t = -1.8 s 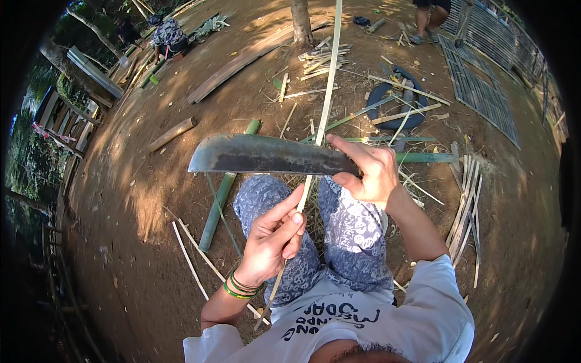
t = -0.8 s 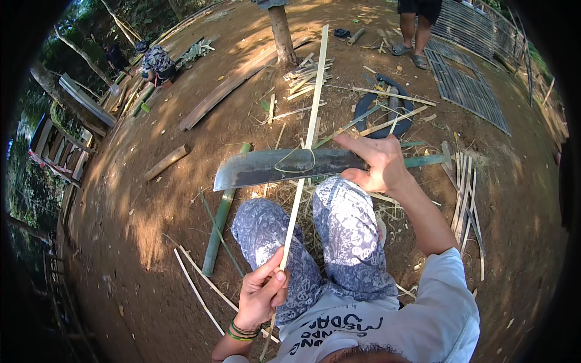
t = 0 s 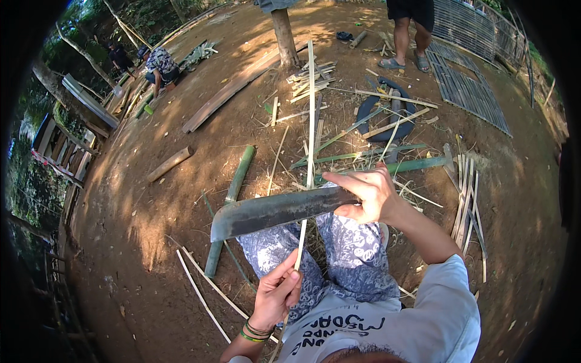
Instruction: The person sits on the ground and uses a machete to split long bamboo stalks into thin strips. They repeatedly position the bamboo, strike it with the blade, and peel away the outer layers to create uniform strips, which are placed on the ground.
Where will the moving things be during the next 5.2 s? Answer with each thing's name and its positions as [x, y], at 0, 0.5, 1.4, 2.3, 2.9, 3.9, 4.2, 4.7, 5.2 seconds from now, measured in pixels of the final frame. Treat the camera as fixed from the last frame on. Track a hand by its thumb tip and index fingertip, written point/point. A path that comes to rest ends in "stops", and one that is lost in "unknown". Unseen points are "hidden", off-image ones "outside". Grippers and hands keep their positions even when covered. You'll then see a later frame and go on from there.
machete: [295, 207] [292, 193] [329, 119] [359, 79] [421, 78] [442, 69] [453, 74] [442, 80] [375, 69]
thin green-backed bamboo strip: [310, 181] [322, 170] [331, 190] [318, 184] [358, 169] [366, 178] [366, 173] [345, 179] [294, 157]
left hand: [296, 277]/[296, 251] [300, 283]/[301, 257] [294, 303]/[295, 283] [293, 278]/[305, 261] [283, 274]/[292, 281] [276, 251]/[277, 256] [226, 247]/[227, 254] [196, 256]/[188, 240] [243, 257]/[242, 253]
right hand: [336, 212]/[334, 170] [338, 196]/[338, 156] [365, 142]/[364, 118] [359, 126]/[353, 130] [398, 92]/[390, 98] [425, 71]/[414, 70] [439, 69]/[429, 67] [430, 73]/[422, 71] [359, 75]/[349, 74]

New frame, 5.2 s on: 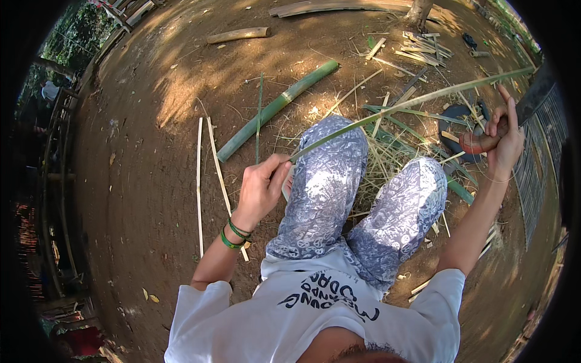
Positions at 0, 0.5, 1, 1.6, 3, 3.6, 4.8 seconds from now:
machete: [522, 111] [450, 63] [447, 66] [444, 73] [450, 77] [450, 81] [516, 103]
thin green-backed bamboo strip: [404, 105] [246, 144] [257, 129] [259, 136] stops
thin green-backed bamboo strip: [345, 97] [345, 97] [345, 97] [345, 97] [345, 97] [340, 102] [418, 104]
left hand: [287, 164]/[288, 160] [249, 192]/[253, 193] [254, 182]/[257, 180] [255, 184]/[257, 183] [290, 167]/[285, 155] [300, 147]/[300, 144] [322, 168]/[325, 159]
right hand: [510, 101]/[499, 89] [439, 78]/[427, 75] [439, 86]/[429, 86] [438, 89]/[428, 89] [442, 95]/[432, 95] [440, 98]/[429, 96] [479, 89]/[478, 80]

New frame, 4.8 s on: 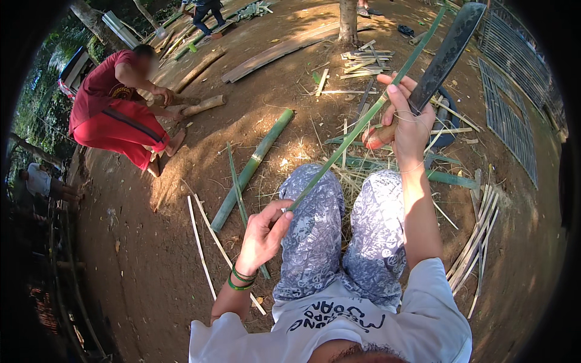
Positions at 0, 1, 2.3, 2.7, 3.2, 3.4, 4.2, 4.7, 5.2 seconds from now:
machete: [436, 73] [473, 81] [362, 190] [351, 214] [352, 213] [356, 207] [355, 209] stops
thin green-backed bamboo strip: [363, 123] [426, 125] [460, 175] [449, 170] [442, 168] [450, 165] [465, 160] [441, 174] [418, 188]
left hand: [290, 216]/[291, 207] [300, 228]/[297, 205] [364, 224]/[369, 227] [362, 219]/[372, 214] [365, 222]/[373, 227] [362, 226]/[371, 223] [351, 237]/[358, 222] [338, 253]/[346, 237] [323, 272]/[333, 254]
right hand: [394, 84]/[393, 76] [434, 81]/[429, 78] [378, 224]/[397, 188] [372, 235]/[391, 194] [375, 233]/[394, 195] [377, 230]/[397, 192] [375, 231]/[396, 192] [373, 235]/[395, 196] [378, 233]/[400, 196]

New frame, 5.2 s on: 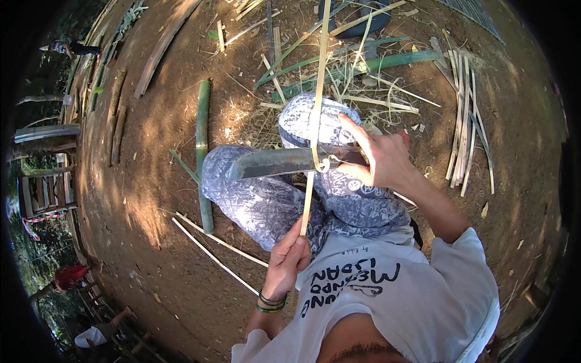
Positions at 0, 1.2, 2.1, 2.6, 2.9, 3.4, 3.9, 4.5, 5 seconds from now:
machete: [300, 160] [303, 159] [302, 149] [349, 48] [298, 150] [294, 158] [296, 171] [344, 78] [297, 158]
thin green-backed bamboo strip: [314, 145] [329, 133] [328, 134] [331, 137] [320, 132] [320, 125] [322, 132] [324, 129] [327, 123]
left hand: [302, 240]/[304, 214] [318, 199]/[325, 185] [323, 191]/[322, 169] [317, 213]/[318, 190] [314, 187]/[317, 167] [317, 174]/[328, 169] [315, 190]/[322, 172] [319, 198]/[322, 180] [323, 169]/[334, 166]
right hand: [341, 168]/[345, 114] [341, 174]/[349, 119] [343, 164]/[346, 111] [380, 98]/[382, 72] [339, 164]/[338, 116] [332, 171]/[335, 115] [334, 178]/[337, 119] [382, 116]/[389, 83] [334, 173]/[338, 118]

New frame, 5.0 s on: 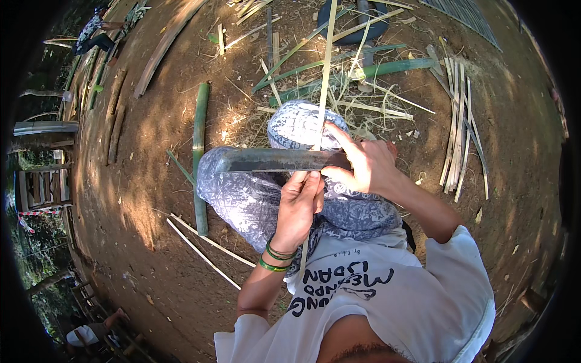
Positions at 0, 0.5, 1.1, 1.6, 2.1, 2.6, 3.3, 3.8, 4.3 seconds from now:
machete: [290, 161] [291, 171] [359, 51] [284, 146] [284, 150] [289, 140] [288, 154] [287, 149] [332, 72]
thin green-backed bamboo strip: [320, 127] [318, 136] [316, 152] [313, 128] [311, 134] [307, 154] [315, 128] [313, 134] [322, 166]
left hand: [316, 171]/[326, 168] [311, 188]/[320, 178] [304, 216]/[302, 190] [306, 163]/[313, 146] [303, 186]/[305, 163] [299, 212]/[301, 188] [311, 170]/[318, 158] [309, 184]/[306, 161] [308, 225]/[307, 201]
right hand: [327, 176]/[331, 122] [326, 181]/[332, 127] [385, 88]/[393, 71] [322, 164]/[329, 111] [320, 164]/[327, 112] [325, 158]/[334, 111] [326, 170]/[329, 120] [323, 165]/[331, 116] [360, 109]/[365, 94]

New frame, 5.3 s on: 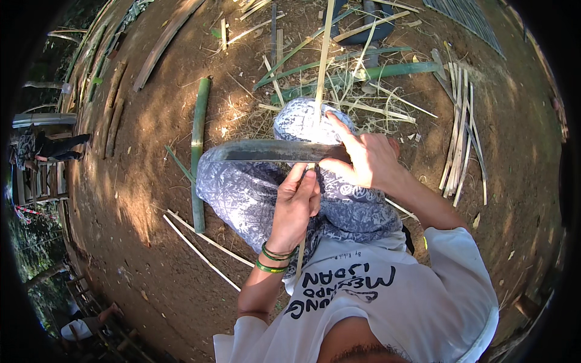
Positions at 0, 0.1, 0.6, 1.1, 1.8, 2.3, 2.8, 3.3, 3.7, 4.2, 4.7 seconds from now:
machete: [287, 152] [288, 152] [289, 160] [327, 79] [290, 150] [290, 159] [291, 154] [307, 124] [296, 149] [295, 160] [324, 92]
thin green-backed bamboo strip: [317, 123] [317, 124] [317, 141] [322, 147] [320, 125] [315, 145] [313, 169] [316, 174] [318, 170] [310, 188] [310, 209]
left hand: [313, 174]/[314, 152] [312, 176]/[312, 154] [310, 192]/[307, 169] [316, 206]/[314, 179] [313, 174]/[317, 154] [307, 191]/[308, 168] [302, 226]/[301, 200] [300, 238]/[300, 214] [308, 223]/[308, 198] [297, 250]/[297, 226] [286, 285]/[289, 269]
right hand: [325, 167]/[334, 113] [325, 166]/[334, 112] [326, 173]/[337, 119] [360, 128]/[359, 105] [327, 171]/[337, 114] [326, 176]/[339, 119] [328, 173]/[341, 118] [340, 157]/[350, 116] [332, 170]/[347, 116] [329, 175]/[342, 120] [357, 130]/[359, 108]

